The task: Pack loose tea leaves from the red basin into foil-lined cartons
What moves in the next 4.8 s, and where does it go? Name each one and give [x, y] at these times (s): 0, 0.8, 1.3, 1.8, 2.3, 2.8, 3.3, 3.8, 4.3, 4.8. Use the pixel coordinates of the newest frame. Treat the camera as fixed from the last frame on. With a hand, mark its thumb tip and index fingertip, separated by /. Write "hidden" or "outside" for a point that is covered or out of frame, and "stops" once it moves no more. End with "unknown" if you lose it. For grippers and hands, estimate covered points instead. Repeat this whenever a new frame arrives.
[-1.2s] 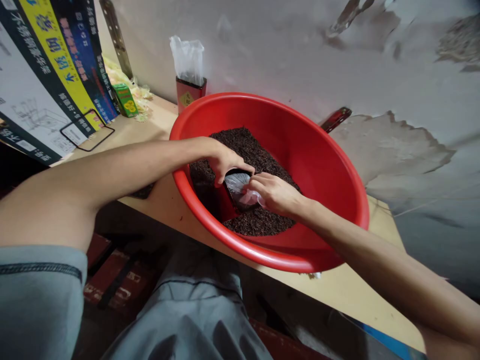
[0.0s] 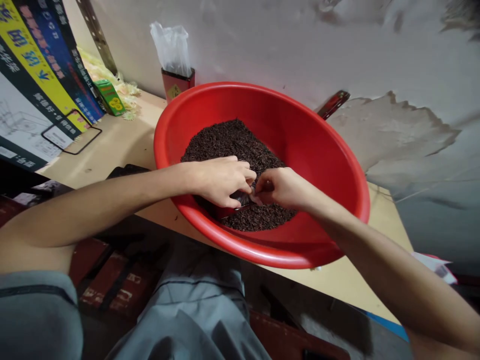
red rectangular tea tin: [231, 205] [230, 207] [247, 189] [235, 191] [234, 191] [235, 191] [239, 194] [245, 197] [244, 198] [232, 195]
black tin lid: [129, 173] [129, 173] [129, 173] [128, 177] [126, 180] [186, 120] [234, 179] [242, 188] [243, 185] [230, 177]
clear plastic liner bag: [253, 191] hidden hidden [236, 183] [235, 184] [236, 183] hidden hidden hidden hidden
left hand: [241, 204]/[245, 199] [255, 218]/[243, 201] [251, 214]/[245, 205] [198, 167]/[199, 161] [156, 190]/[146, 182] [186, 173]/[178, 95] [217, 190]/[256, 164] [240, 210]/[261, 176] [251, 201]/[258, 171] [224, 197]/[250, 159]
right hand: [258, 198]/[255, 195] [259, 197]/[253, 198] [257, 200]/[249, 187] [259, 195]/[255, 194] [258, 196]/[250, 188] [256, 197]/[250, 173] [257, 186]/[242, 177] [266, 191]/[265, 185] [255, 169]/[270, 184] [261, 201]/[252, 161]

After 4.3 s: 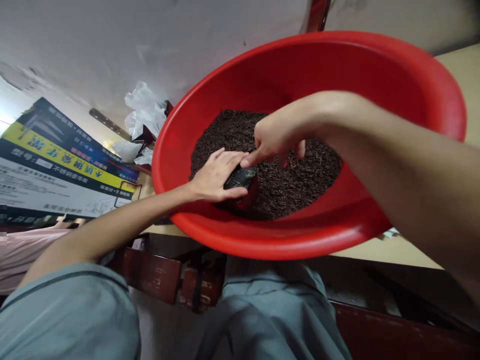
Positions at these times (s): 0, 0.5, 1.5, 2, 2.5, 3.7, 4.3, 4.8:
red rectangular tea tin: [244, 192] [232, 195] hidden hidden [420, 22] stops
black tin lid: [240, 179] [224, 179] hidden hidden [428, 3] stops
red rectangular tea tin: hidden hidden hidden hidden hidden [58, 154] [228, 187] [233, 180]
left hand: [247, 194]/[249, 157] [223, 200]/[231, 152] [216, 142]/[212, 132] [228, 174]/[229, 154] [161, 144]/[164, 138] [126, 212]/[133, 205] [244, 156]/[223, 136] [214, 173]/[217, 178]
right hand: [239, 159]/[270, 163] [258, 189]/[241, 149] unknown

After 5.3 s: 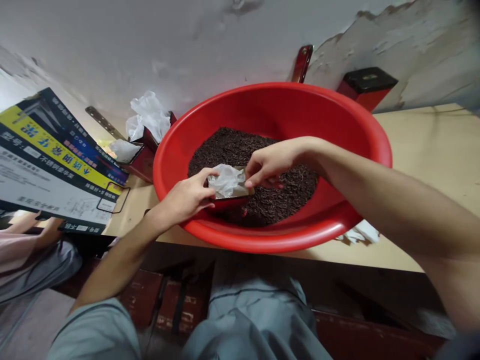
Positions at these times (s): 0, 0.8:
left hand: [211, 199]/[210, 199] [205, 172]/[208, 170]
right hand: [241, 187]/[250, 188] [225, 167]/[221, 164]

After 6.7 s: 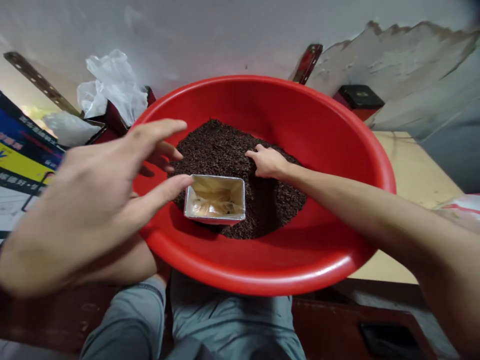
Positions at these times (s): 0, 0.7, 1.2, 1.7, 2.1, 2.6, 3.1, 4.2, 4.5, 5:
red rectangular tea tin: [215, 201] [230, 192] [227, 194] [225, 194] stops
clear plastic liner bag: [215, 198] [230, 187] [227, 191] [225, 190] [223, 189] stops
left hand: [191, 179]/[191, 132] [231, 161]/[228, 162] [224, 160]/[223, 156] unknown
right hand: [256, 171]/[246, 157] [250, 145]/[245, 118] [232, 167]/[229, 135] [225, 181]/[215, 154] [266, 187]/[264, 151] [261, 186]/[255, 172] [248, 161]/[233, 136] [252, 175]/[243, 168] [250, 159]/[241, 154] [239, 166]/[229, 154]

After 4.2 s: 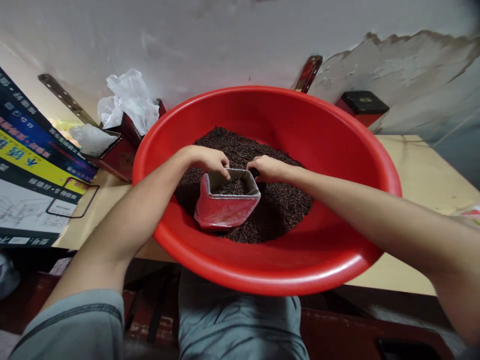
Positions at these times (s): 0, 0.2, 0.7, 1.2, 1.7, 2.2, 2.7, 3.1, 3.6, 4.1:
left hand: [230, 182]/[225, 180] [229, 181]/[224, 179] [224, 180]/[223, 179] [225, 180]/[220, 177] [224, 180]/[221, 177] [226, 180]/[222, 178] [225, 181]/[221, 180] [221, 178]/[222, 176] stops
right hand: [256, 180]/[247, 174] [254, 164]/[246, 160] [243, 172]/[234, 161] unknown

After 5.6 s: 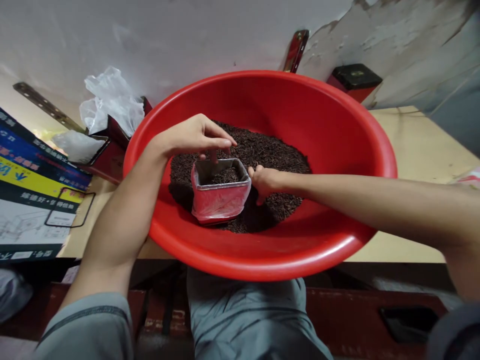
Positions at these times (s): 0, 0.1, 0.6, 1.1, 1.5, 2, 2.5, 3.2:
left hand: [230, 147]/[234, 147] [227, 137]/[230, 138] [220, 137]/[222, 137] [217, 136]/[218, 139] [217, 141]/[222, 142] [218, 142]/[223, 141] [216, 140]/[222, 139] [214, 141]/[220, 136]
right hand: [262, 205]/[248, 172] [262, 196]/[250, 176] [225, 146]/[225, 139] [209, 141]/[203, 136] [247, 182]/[243, 157] [249, 158]/[240, 156] [233, 161]/[206, 167] [261, 187]/[250, 177]

